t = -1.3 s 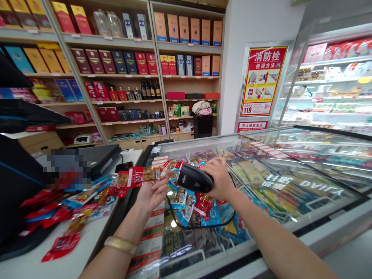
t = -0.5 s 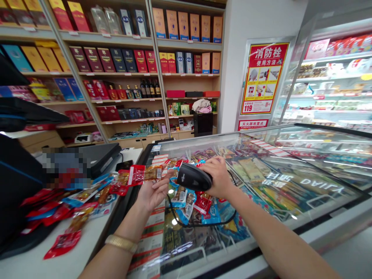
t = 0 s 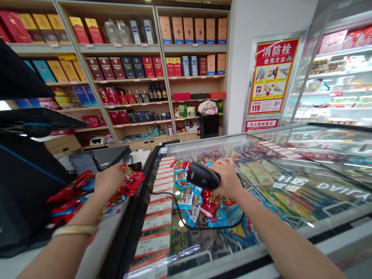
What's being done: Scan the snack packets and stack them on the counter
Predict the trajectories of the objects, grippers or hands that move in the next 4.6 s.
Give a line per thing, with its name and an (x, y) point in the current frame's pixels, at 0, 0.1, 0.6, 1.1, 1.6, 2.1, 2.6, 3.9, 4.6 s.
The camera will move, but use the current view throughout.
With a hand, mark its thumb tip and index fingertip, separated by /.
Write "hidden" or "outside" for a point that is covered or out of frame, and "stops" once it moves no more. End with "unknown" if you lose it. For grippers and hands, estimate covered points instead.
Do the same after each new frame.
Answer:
black barcode scanner: (203, 176) (203, 176) (204, 174) (204, 174) (204, 176) (201, 184) (201, 182) (208, 171) (205, 178)
blue snack packet: (181, 176) (181, 176) (181, 176) (181, 176) (178, 174) (157, 180) (159, 181) hidden hidden
blue snack packet: hidden hidden hidden hidden hidden hidden hidden (171, 173) (149, 176)
left hand: (122, 170)/(124, 171) (117, 174)/(119, 171) (144, 177)/(145, 174) (146, 178)/(145, 175) (174, 177)/(177, 174) (166, 171)/(163, 171) (168, 171)/(166, 173) (168, 168)/(165, 173) (164, 174)/(161, 167)
right hand: (206, 182)/(205, 173) (206, 183)/(205, 173) (208, 180)/(208, 172) (208, 180)/(208, 171) (208, 181)/(207, 173) (202, 192)/(202, 181) (203, 190)/(202, 179) (208, 178)/(211, 172) (207, 184)/(206, 176)

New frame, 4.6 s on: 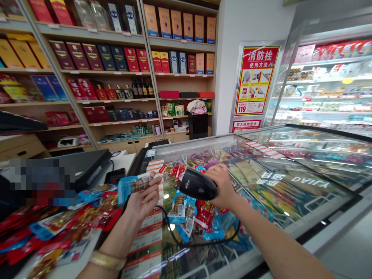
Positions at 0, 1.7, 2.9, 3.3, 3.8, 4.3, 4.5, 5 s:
black barcode scanner: (199, 185) (203, 178) (201, 175) (196, 180) (197, 179) (206, 170) stops
blue snack packet: (135, 187) (93, 194) hidden hidden hidden hidden hidden hidden
red snack packet: hidden (167, 167) (156, 166) (161, 166) (156, 166) (123, 174) (111, 177) (111, 177)
red snack packet: hidden hidden hidden hidden hidden hidden (183, 171) (177, 164)
left hand: (153, 183)/(149, 175) (106, 171)/(97, 176) (160, 168)/(158, 163) (161, 166)/(154, 165) (157, 163)/(147, 163) unknown
right hand: (201, 192)/(200, 183) (201, 187)/(204, 181) (202, 183)/(205, 178) (197, 191)/(199, 179) (198, 189)/(200, 179) (205, 179)/(210, 173) (206, 177)/(211, 173) (208, 177)/(211, 173)

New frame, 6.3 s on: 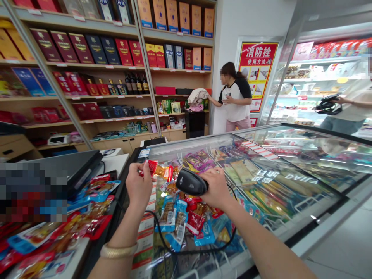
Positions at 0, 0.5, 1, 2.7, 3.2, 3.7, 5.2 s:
black barcode scanner: (192, 183) (193, 177) (200, 170) (191, 191) (187, 193) (192, 187) (196, 179)
red snack packet: (160, 170) (109, 168) hidden hidden hidden hidden hidden
clear packet with brown snack: hidden hidden hidden (137, 192) (153, 194) (100, 180) (102, 184)
blue snack packet: (168, 214) (168, 214) (168, 214) (168, 214) (168, 214) (168, 214) (157, 199)
left hand: (147, 164)/(143, 172) (109, 159)/(100, 167) (122, 166)/(116, 169) (153, 190)/(144, 192) (157, 186)/(157, 193) (101, 169)/(96, 176) (159, 190)/(152, 188)
right hand: (195, 192)/(197, 185) (197, 187)/(199, 180) (202, 180)/(203, 172) (194, 199)/(192, 188) (189, 204)/(191, 192) (194, 195)/(194, 187) (197, 188)/(199, 180)

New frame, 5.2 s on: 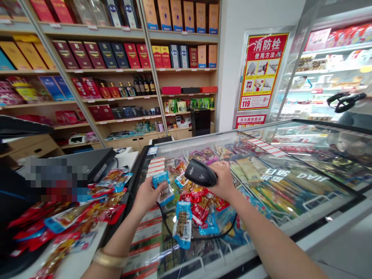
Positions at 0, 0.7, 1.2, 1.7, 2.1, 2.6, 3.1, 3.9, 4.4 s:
black barcode scanner: (201, 174) (192, 190) (196, 184) (197, 178) (197, 178) (193, 189) (189, 196) (193, 189) (204, 171)
blue snack packet: (163, 188) (155, 182) (118, 177) hidden hidden hidden hidden hidden hidden
blue snack packet: (183, 224) (183, 224) (183, 224) (183, 224) (185, 220) (143, 185) (146, 188) (110, 177) hidden
left hand: (165, 183)/(160, 182) (156, 173)/(152, 176) (114, 170)/(117, 171) (162, 194)/(158, 199) (186, 215)/(178, 214) (146, 178)/(143, 180) (149, 180)/(146, 182) (105, 177)/(106, 178) (128, 174)/(125, 172)
right hand: (202, 182)/(203, 175) (197, 196)/(195, 186) (200, 190)/(198, 182) (200, 187)/(201, 177) (201, 185)/(201, 176) (197, 196)/(195, 185) (195, 202)/(191, 192) (197, 196)/(195, 187) (203, 181)/(206, 173)

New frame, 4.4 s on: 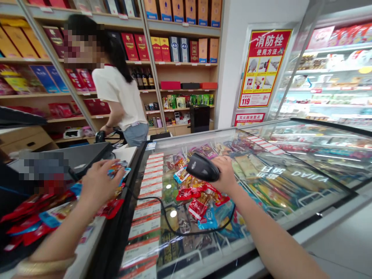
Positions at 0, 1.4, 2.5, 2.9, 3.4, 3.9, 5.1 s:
black barcode scanner: (203, 167) (194, 179) (198, 177) (201, 169) (202, 165) (202, 167) (194, 181)
red snack packet: (187, 194) (187, 194) (187, 194) (187, 194) (177, 194) (149, 175) (147, 175)
left hand: (127, 169)/(123, 166) (144, 169)/(147, 174) unknown
right hand: (202, 177)/(206, 169) (198, 187)/(197, 177) (201, 183)/(201, 175) (199, 178)/(204, 170) (200, 174)/(206, 166) (201, 177)/(205, 168) (199, 188)/(197, 179)

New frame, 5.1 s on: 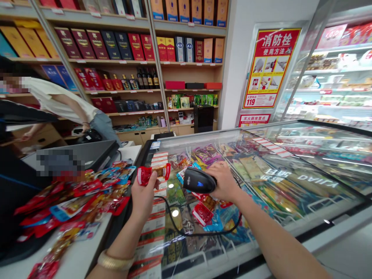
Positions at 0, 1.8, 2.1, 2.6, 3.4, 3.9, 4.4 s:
black barcode scanner: (199, 181) (212, 161) (210, 164) (200, 178) (207, 173) (213, 163) (211, 163)
blue snack packet: hidden (181, 165) (164, 165) (167, 169) (106, 166) hidden hidden
red snack packet: hidden hidden hidden hidden (187, 168) (187, 168) (177, 168)
left hand: (157, 172)/(153, 176) (182, 167)/(182, 168) (167, 167)/(173, 159) (164, 161)/(182, 160) (115, 173)/(105, 169) (143, 168)/(137, 161) unknown
right hand: (204, 188)/(202, 179) (212, 169)/(216, 163) (208, 172)/(214, 165) (203, 187)/(204, 177) (207, 180)/(208, 172) (212, 171)/(215, 164) (212, 171)/(215, 165)

